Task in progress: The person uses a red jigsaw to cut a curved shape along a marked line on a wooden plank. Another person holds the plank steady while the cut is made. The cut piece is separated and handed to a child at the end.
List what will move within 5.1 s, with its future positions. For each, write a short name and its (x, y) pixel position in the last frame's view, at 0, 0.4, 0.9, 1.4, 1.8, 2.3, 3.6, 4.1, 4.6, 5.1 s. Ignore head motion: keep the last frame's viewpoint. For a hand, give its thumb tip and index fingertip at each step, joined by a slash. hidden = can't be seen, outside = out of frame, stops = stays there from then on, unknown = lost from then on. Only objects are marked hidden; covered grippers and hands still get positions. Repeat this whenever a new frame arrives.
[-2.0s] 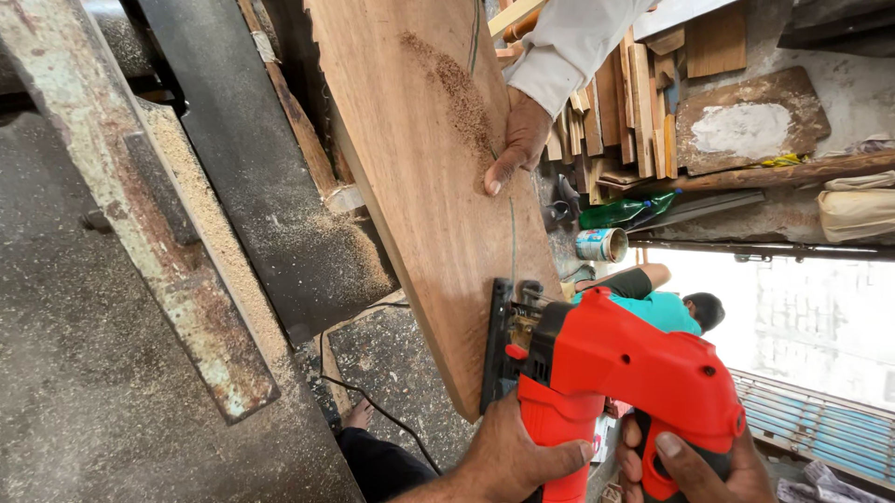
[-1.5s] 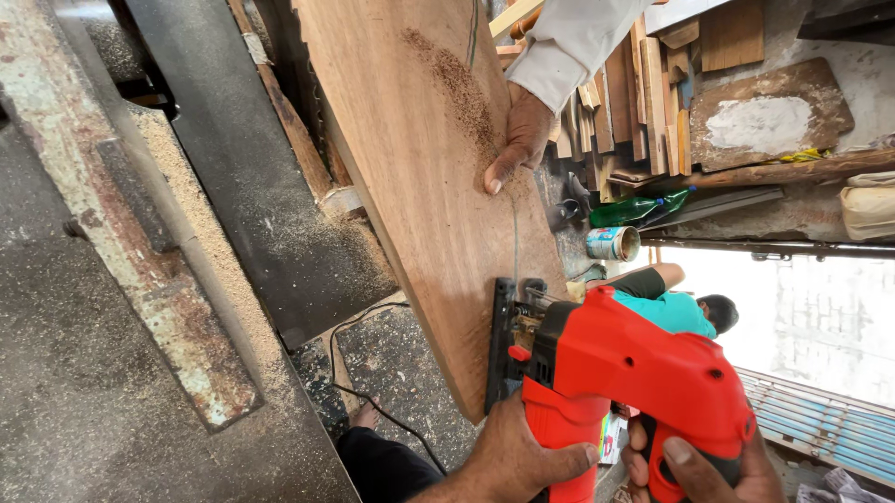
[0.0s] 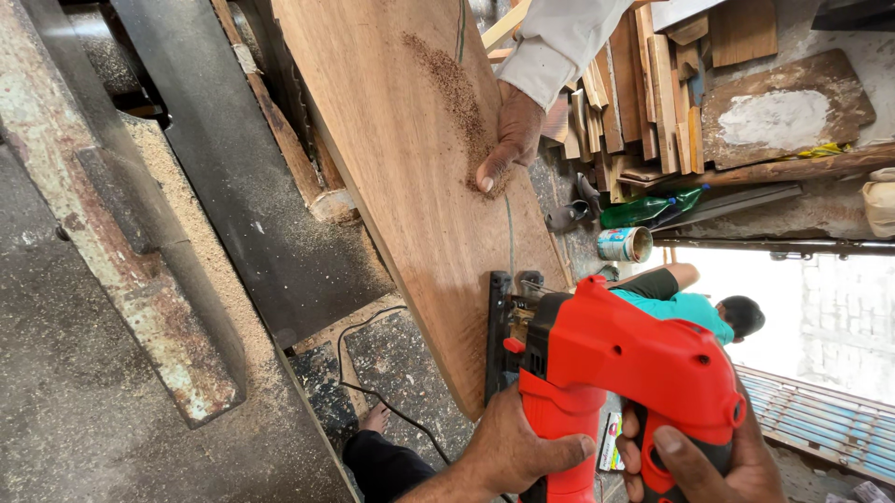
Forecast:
red jigsaw: (608, 370) (609, 369) (610, 367) (594, 381) (590, 405) (552, 408) (592, 391) (596, 394) (588, 407) (564, 404)
left hand: (586, 447)/(580, 392) (589, 444)/(581, 393) (588, 445)/(580, 389) (578, 445)/(578, 399) (576, 464)/(582, 408) (544, 420)/(543, 375) (583, 458)/(570, 404) (580, 472)/(568, 411) outside/(541, 396) (626, 375)/(543, 312)
right hand: (664, 432)/(669, 361) (665, 428)/(668, 357) (667, 429)/(673, 351) (638, 413)/(634, 360) (631, 427)/(637, 375) (593, 433)/(645, 339) (645, 406)/(632, 391) (647, 416)/(642, 370) (618, 404)/(617, 349) (565, 428)/(593, 332)

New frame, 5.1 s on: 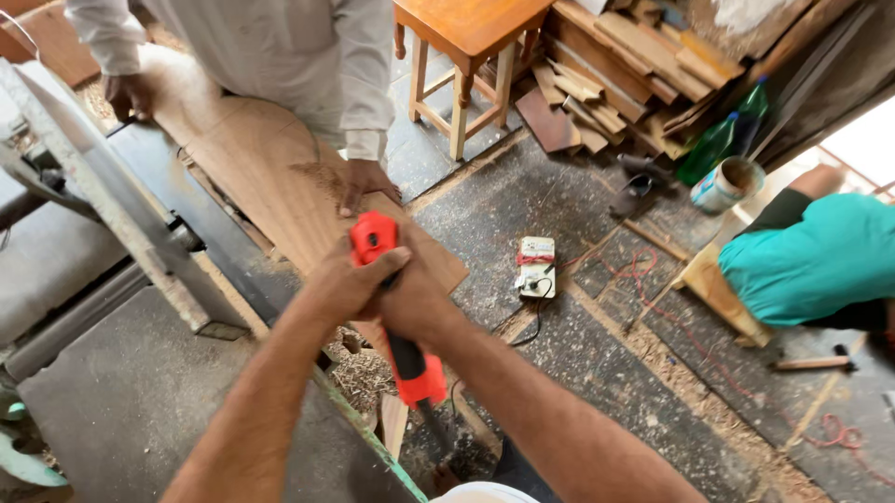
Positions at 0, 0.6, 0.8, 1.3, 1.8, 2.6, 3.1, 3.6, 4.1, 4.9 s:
red jigsaw: (389, 286) (374, 312) (374, 319) (357, 342) (346, 363) (357, 351) (358, 345) (355, 349) (357, 343) (361, 340)
left hand: (403, 248)/(378, 246) (366, 286)/(302, 266) (368, 302)/(312, 270) (349, 355)/(286, 313) (337, 393)/(268, 353) (359, 363)/(289, 340) (363, 343)/(285, 326) (354, 353)/(279, 329) (358, 349)/(280, 328) (364, 341)/(289, 316)
right hand: (349, 286)/(367, 234) (388, 367)/(369, 288) (422, 348)/(416, 309) (404, 358)/(381, 359) (378, 376)/(365, 377) (386, 361)/(378, 357) (385, 362)/(377, 361) (385, 365)/(382, 362) (388, 358)/(381, 356) (388, 361)/(377, 354)

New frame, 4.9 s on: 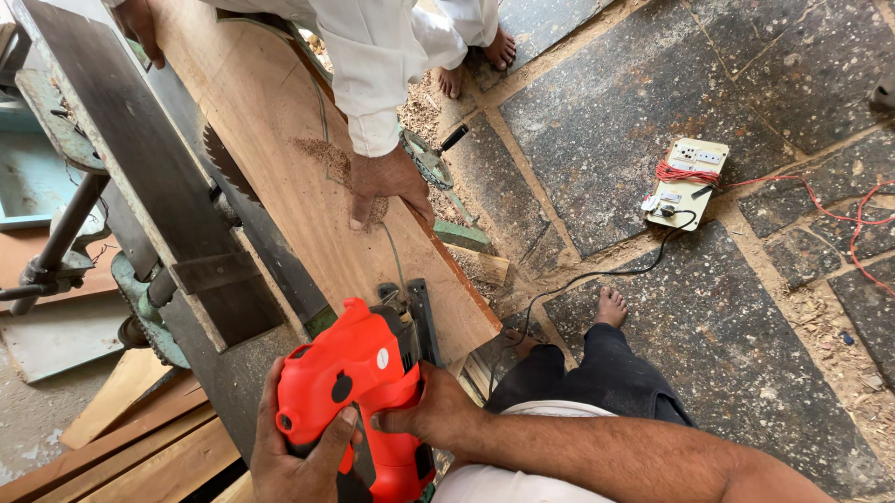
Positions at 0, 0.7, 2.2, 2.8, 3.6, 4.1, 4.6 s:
red jigsaw: (357, 387) (357, 385) (358, 384) (353, 383) (344, 397) (329, 398) (329, 395)
left hand: (346, 411)/(281, 361) (346, 410)/(280, 360) (347, 401)/(283, 349) (341, 403)/(285, 343) (309, 424)/(286, 379) (245, 405)/(302, 386) (235, 390)/(313, 404)
right hand: (377, 424)/(387, 380) (379, 422)/(391, 382) (373, 417)/(385, 376) (371, 414)/(379, 371) (369, 435)/(387, 392) (359, 432)/(373, 387) (358, 434)/(375, 390)

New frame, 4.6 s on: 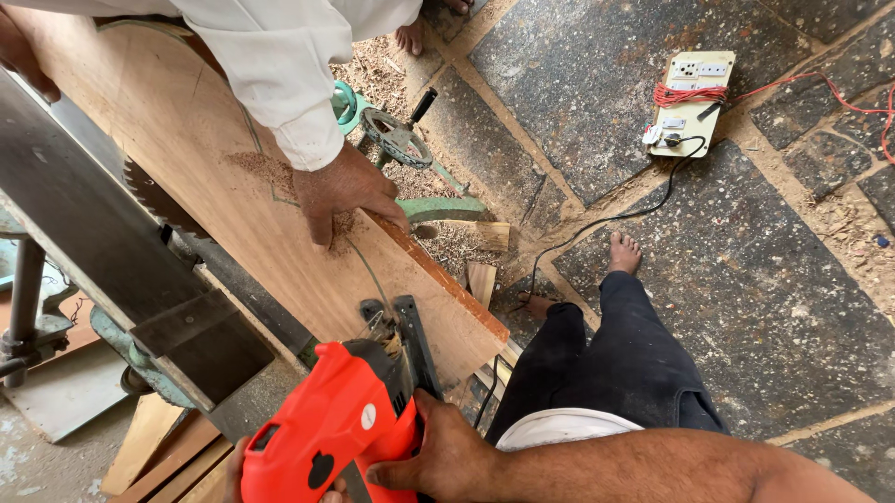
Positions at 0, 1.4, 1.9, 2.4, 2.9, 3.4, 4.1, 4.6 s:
red jigsaw: (340, 426) (337, 421) (338, 419) (332, 422) (311, 425) (309, 419) outside outside
left hand: (241, 437)/(329, 429) (241, 428)/(328, 425) (287, 461)/(299, 428) (320, 461)/(268, 413) (297, 467)/(290, 426) (295, 463)/(283, 419) outside outside
right hand: (374, 477)/(386, 416) (368, 474)/(387, 412) (369, 473)/(386, 411) (366, 472)/(382, 407) (356, 468)/(375, 392) (351, 466)/(369, 388) outside/(307, 451) outside/(377, 466)

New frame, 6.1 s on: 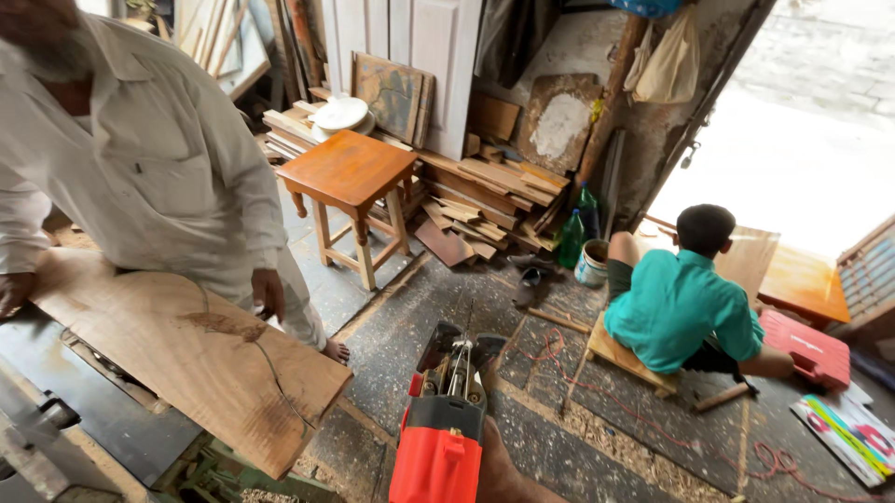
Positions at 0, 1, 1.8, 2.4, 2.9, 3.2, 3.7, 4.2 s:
red jigsaw: (442, 440) (613, 370) (594, 317) (522, 276) (530, 229) (552, 216) (588, 219) (603, 214)
left hand: (480, 460)/(481, 412) (620, 421)/(588, 379) (598, 329)/(584, 315) (522, 286)/(504, 278) (529, 236)/(517, 224) (554, 217)/(546, 206) (584, 222)/(584, 213) (606, 216)/(600, 210)
right hand: (468, 413)/(435, 415) (585, 390)/(587, 366) (596, 360)/(592, 354) (629, 361)/(634, 353) (650, 328)/(653, 318) (600, 257)/(602, 250) (607, 236)/(601, 231) (639, 225)/(644, 220)

